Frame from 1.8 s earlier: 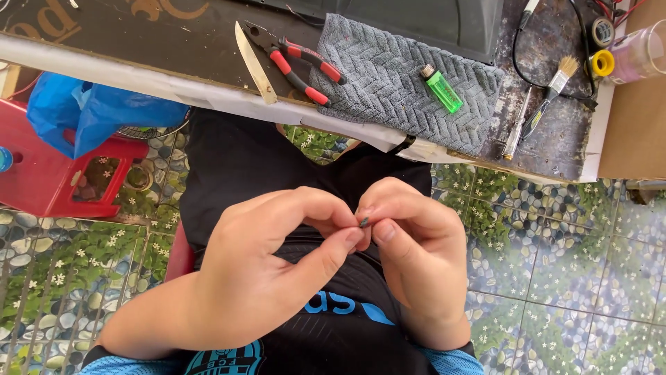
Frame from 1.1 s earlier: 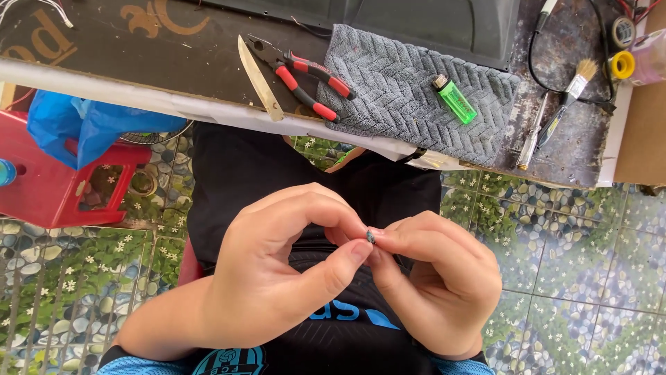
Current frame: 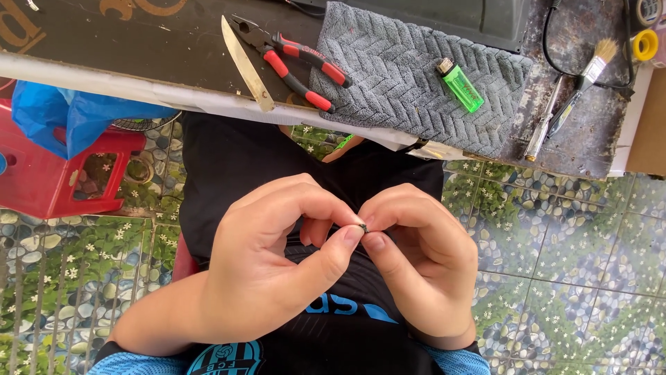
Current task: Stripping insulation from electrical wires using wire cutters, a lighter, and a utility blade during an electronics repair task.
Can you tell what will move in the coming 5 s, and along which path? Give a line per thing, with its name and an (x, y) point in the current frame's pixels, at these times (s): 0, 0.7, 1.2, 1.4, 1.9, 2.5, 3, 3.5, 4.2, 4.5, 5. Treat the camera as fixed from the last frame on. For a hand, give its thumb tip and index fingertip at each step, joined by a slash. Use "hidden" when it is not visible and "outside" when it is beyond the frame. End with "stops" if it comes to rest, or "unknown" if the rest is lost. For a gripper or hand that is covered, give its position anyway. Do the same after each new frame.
thin blue electrical wire: (362, 227) (359, 218) (356, 226) (360, 220) (356, 242) (361, 243) (363, 244) (368, 252) (365, 250) (368, 252) (374, 261)
left hand: (356, 232)/(354, 232) (345, 220)/(343, 227) (348, 230)/(350, 237) (347, 234)/(350, 236) (348, 248)/(347, 252) (354, 246)/(352, 248) (358, 248)/(353, 250) (359, 252)/(353, 257) (362, 261)/(361, 256) (362, 255)/(359, 260) (364, 252)/(362, 258)
right hand: (370, 234)/(370, 230) (363, 218)/(371, 218) (355, 231)/(364, 227) (358, 230)/(364, 231) (361, 235)/(364, 244) (364, 240)/(367, 240) (366, 239)/(374, 242) (378, 250)/(382, 252) (369, 253)/(374, 250) (373, 248)/(377, 251) (382, 252)/(375, 248)

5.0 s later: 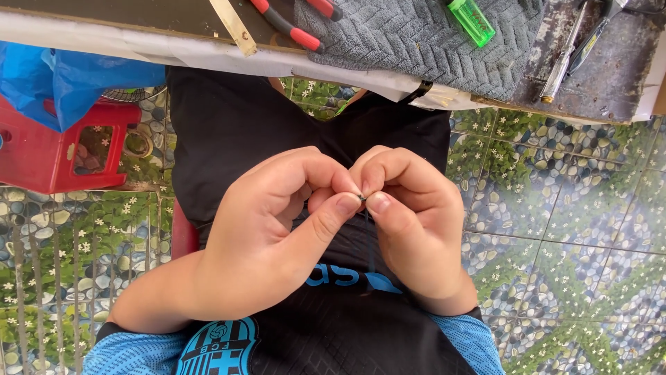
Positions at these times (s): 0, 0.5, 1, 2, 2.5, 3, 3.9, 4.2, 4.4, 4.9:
thin blue electrical wire: (365, 206) (365, 201) (360, 198) (378, 201) (364, 199) (355, 205) (385, 198) (366, 202) (374, 200) (360, 205)
left hand: (353, 196)/(352, 203) (350, 199)/(354, 203) (348, 196)/(352, 200) (282, 169)/(286, 174) (327, 193)/(344, 182) (331, 194)/(338, 199) (333, 157)/(350, 155) (353, 199)/(363, 196) (348, 199)/(354, 193) (340, 209)/(342, 207)
right hand: (374, 195)/(367, 194) (368, 210)/(377, 197) (370, 202)/(370, 196) (388, 204)/(372, 224) (374, 205)/(356, 219) (371, 210)/(352, 222) (392, 201)/(376, 219) (378, 208)/(364, 203) (383, 206)/(372, 203) (374, 208)/(363, 197)

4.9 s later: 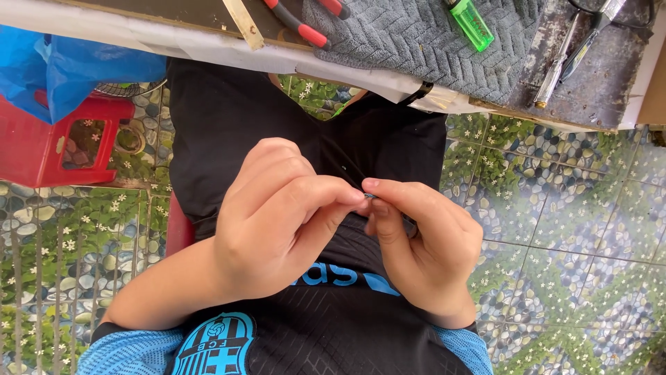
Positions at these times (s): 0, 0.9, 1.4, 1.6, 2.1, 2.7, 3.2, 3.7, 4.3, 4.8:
thin blue electrical wire: (369, 196) hidden hidden (381, 230) (368, 229) (364, 224) (360, 221) (352, 212) (348, 215) (335, 211)
left hand: (352, 197)/(354, 196) (356, 235)/(364, 239) (358, 238)/(359, 242) (349, 235)/(357, 235) (352, 228)/(356, 226) (360, 207)/(362, 217) (343, 210)/(346, 219) (339, 209)/(335, 218) (325, 213)/(341, 211) (317, 206)/(324, 207)
right hand: (382, 200)/(371, 190) (370, 249)/(375, 249) (382, 230)/(384, 238) (401, 215)/(393, 221) (372, 231)/(373, 229) (371, 215)/(373, 227) (368, 217)/(364, 223) (367, 209)/(362, 214) (357, 208)/(353, 227) (346, 204)/(347, 224)

